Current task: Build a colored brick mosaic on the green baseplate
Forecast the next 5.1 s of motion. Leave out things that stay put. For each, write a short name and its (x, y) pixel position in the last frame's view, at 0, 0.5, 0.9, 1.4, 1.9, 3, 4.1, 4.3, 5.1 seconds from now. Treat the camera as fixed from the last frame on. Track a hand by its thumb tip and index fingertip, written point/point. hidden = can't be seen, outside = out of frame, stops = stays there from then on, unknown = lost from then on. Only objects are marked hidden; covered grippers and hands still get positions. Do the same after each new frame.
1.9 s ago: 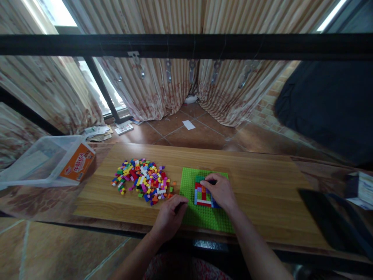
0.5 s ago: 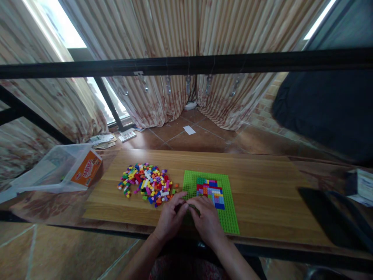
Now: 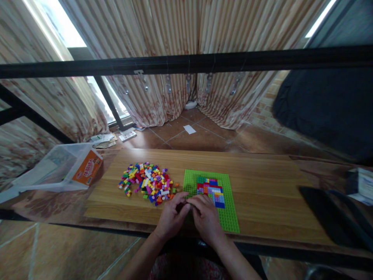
small green brick: hidden hidden hidden hidden hidden hidden (178, 196) (184, 199) (173, 205)
left hand: (189, 205)/(189, 196) (189, 205)/(190, 197) (189, 205)/(190, 197) (188, 205)/(191, 198) (189, 205)/(191, 198) (127, 189)/(128, 183) (179, 198)/(177, 196) (187, 203)/(185, 201) (181, 201)/(183, 203)
right hand: (192, 205)/(184, 203) (207, 190)/(203, 188) (208, 183)/(205, 183) (206, 182)/(205, 182) (206, 182)/(205, 184) (213, 199)/(214, 193) (192, 206)/(190, 199) (185, 204)/(186, 199) (190, 209)/(188, 200)

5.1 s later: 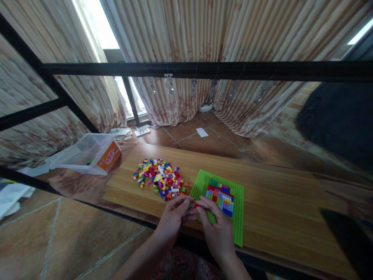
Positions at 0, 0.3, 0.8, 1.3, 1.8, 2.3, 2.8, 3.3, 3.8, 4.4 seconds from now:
small green brick: (183, 202) (178, 204) (182, 202) (203, 213) hidden hidden hidden hidden hidden hidden
small red brick: (195, 205) (187, 194) hidden hidden hidden hidden hidden hidden hidden hidden
left hand: (192, 199)/(193, 201) (178, 198)/(181, 198) (182, 201)/(183, 201) (206, 213)/(206, 213) (204, 200)/(204, 196) (202, 203)/(205, 199) (202, 205)/(206, 200) (202, 204)/(206, 201) (201, 201)/(204, 196) (202, 204)/(205, 196)
right hand: (200, 208)/(198, 200) (192, 196)/(187, 193) (185, 204)/(182, 202) (204, 216)/(203, 221) (217, 193)/(215, 193) (210, 184)/(210, 186) (209, 184)/(209, 188) (209, 184)/(209, 188) (212, 202)/(207, 199) (203, 206)/(199, 203)

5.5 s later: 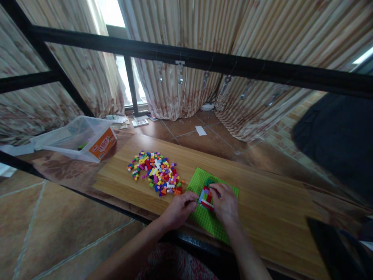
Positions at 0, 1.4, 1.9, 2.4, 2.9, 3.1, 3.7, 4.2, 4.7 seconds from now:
left hand: (198, 205)/(200, 204) (184, 201)/(187, 203) (171, 195)/(176, 196) (158, 165)/(163, 163) (152, 166)/(157, 163) (153, 165)/(157, 163) (157, 163)/(160, 166) stops
right hand: (212, 188)/(208, 188) (212, 211)/(206, 204) (219, 218)/(214, 211) (217, 219)/(214, 214) stops

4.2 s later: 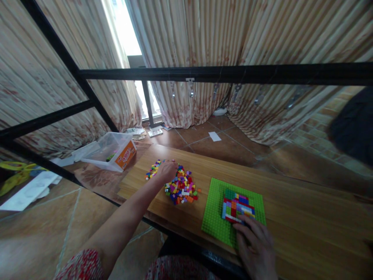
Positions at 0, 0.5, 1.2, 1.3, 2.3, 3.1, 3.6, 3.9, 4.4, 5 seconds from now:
small teal-green brick: hidden hidden hidden hidden hidden (214, 203) (208, 198) (208, 201) (210, 204) (210, 205)
left hand: (175, 170)/(176, 174) (174, 171)/(176, 173) (175, 171)/(178, 172) (176, 171)/(178, 172) (240, 233)/(243, 233) (212, 204)/(214, 204) (207, 198)/(208, 197) (208, 201)/(209, 201) (210, 203)/(211, 203) (210, 204)/(211, 204)
right hand: (239, 231)/(234, 227) (239, 231)/(233, 226) (238, 230)/(233, 226) (239, 230)/(233, 226) (243, 232)/(239, 229) (257, 234)/(250, 229) (247, 217)/(244, 216) (239, 202)/(237, 202) (235, 198)/(233, 198) (239, 197)/(238, 198)

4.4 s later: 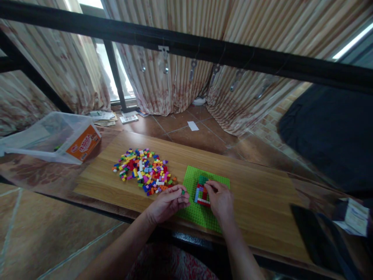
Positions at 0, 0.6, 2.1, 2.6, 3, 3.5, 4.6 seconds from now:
small teal-green brick: (183, 192) (184, 193) (199, 184) hidden hidden hidden hidden
left hand: (183, 192)/(184, 191) (183, 193)/(185, 192) (199, 185)/(200, 188) (200, 184)/(199, 182) (199, 184)/(199, 181) (193, 177)/(190, 180) (198, 183)/(199, 187)
right hand: (206, 184)/(205, 185) (210, 183)/(209, 184) (217, 187)/(214, 188) stops

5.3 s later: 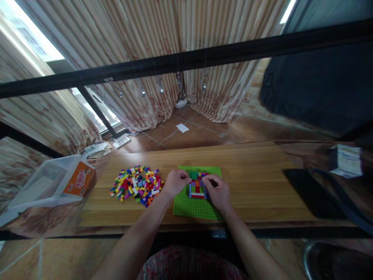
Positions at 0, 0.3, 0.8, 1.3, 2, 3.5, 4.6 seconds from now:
green baseplate with brick mosaic: (199, 191) (199, 191) (199, 191) (204, 197) (203, 192) stops
left hand: (190, 181)/(190, 182) (190, 180)/(190, 183) (187, 184)/(190, 184) (180, 197)/(184, 193) (113, 198)/(118, 192) (122, 193)/(125, 191) (180, 222)/(179, 224)
right hand: (204, 179)/(203, 182) (204, 179)/(203, 181) (204, 179)/(203, 181) (189, 191)/(189, 177) (190, 190)/(194, 175) (190, 190)/(192, 177) (178, 225)/(179, 221)

